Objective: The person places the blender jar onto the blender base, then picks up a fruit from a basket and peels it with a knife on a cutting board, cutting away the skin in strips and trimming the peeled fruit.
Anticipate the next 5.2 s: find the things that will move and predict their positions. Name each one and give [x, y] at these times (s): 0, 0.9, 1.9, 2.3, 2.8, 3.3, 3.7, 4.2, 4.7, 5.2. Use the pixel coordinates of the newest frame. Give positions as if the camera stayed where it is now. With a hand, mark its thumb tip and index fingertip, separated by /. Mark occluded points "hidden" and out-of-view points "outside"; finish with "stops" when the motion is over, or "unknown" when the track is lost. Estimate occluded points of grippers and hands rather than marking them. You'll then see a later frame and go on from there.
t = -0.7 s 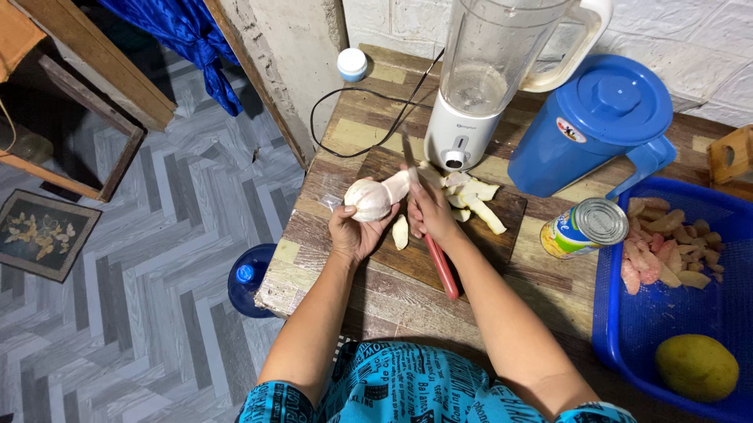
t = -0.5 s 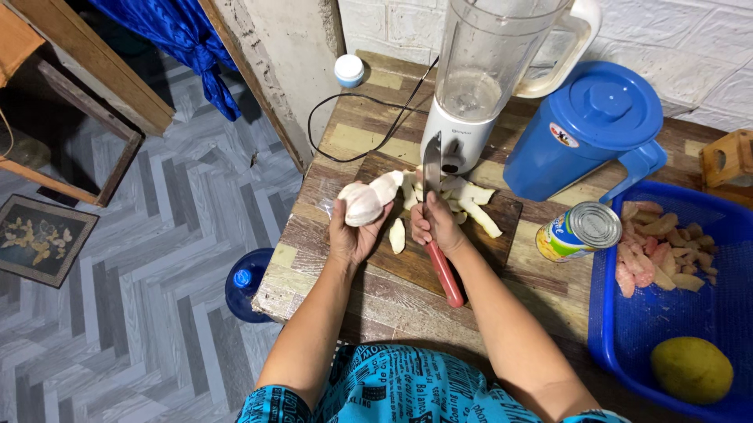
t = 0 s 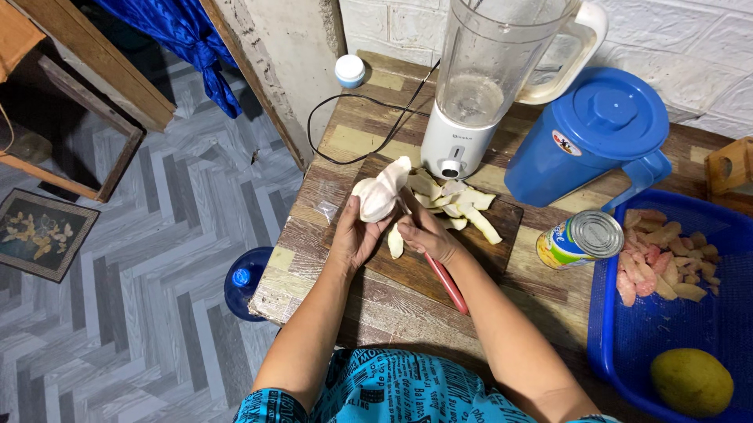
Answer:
peeled white citrus fruit: [373, 200] [375, 208] [372, 217] [372, 219] [371, 222] [358, 207] [361, 199] [372, 200] stops
red-handled knife: [427, 250] [425, 249] [420, 236] [422, 234] [420, 234] [426, 228] [422, 229] [426, 246] [398, 251] [396, 245]
wide strip of white pith: [395, 174] [402, 185] [397, 186] [400, 184] [400, 181] [408, 179] [409, 183] [422, 182] [415, 188] [415, 188]
left hand: [352, 196]/[373, 183] [378, 215]/[372, 185] [363, 232]/[370, 192] [362, 234]/[371, 193] [355, 235]/[373, 198] [338, 206]/[362, 182] [337, 202]/[358, 180] [347, 196]/[367, 180] [361, 204]/[373, 194] [362, 201]/[369, 185]
right hand: [403, 224]/[398, 185] [402, 216]/[390, 205] [401, 201]/[395, 204] [401, 194]/[395, 206] [397, 194]/[393, 187] [410, 182]/[420, 177] [408, 191]/[415, 171] [405, 202]/[407, 174] [368, 244]/[381, 185] [367, 235]/[380, 190]

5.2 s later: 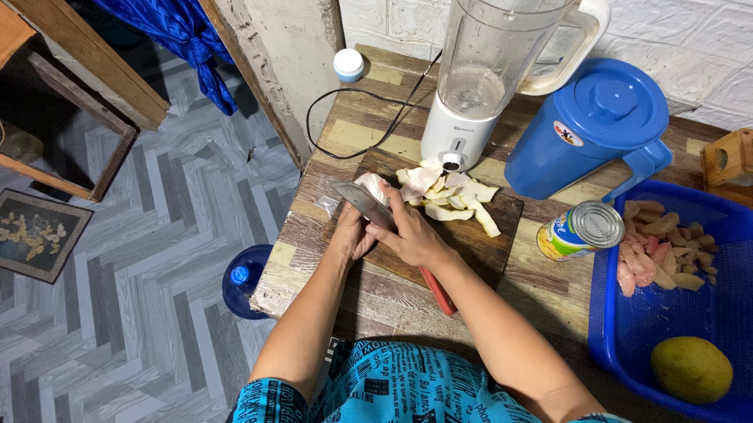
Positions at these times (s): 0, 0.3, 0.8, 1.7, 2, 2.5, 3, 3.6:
red-handled knife: [398, 237] [406, 236] [397, 238] [418, 219] [392, 217] [389, 217] [402, 203] [389, 218]
left hand: [363, 193]/[370, 177] [349, 194]/[371, 182] [355, 191]/[369, 185] [342, 192]/[372, 179] [349, 192]/[363, 170] [365, 197]/[368, 174] [365, 197]/[371, 173] [354, 196]/[367, 173]
right hand: [369, 227]/[381, 182] [379, 210]/[383, 192] [370, 230]/[377, 179] [411, 196]/[401, 188] [374, 212]/[388, 174] [371, 213]/[382, 186] [393, 192]/[395, 180] [377, 222]/[377, 194]

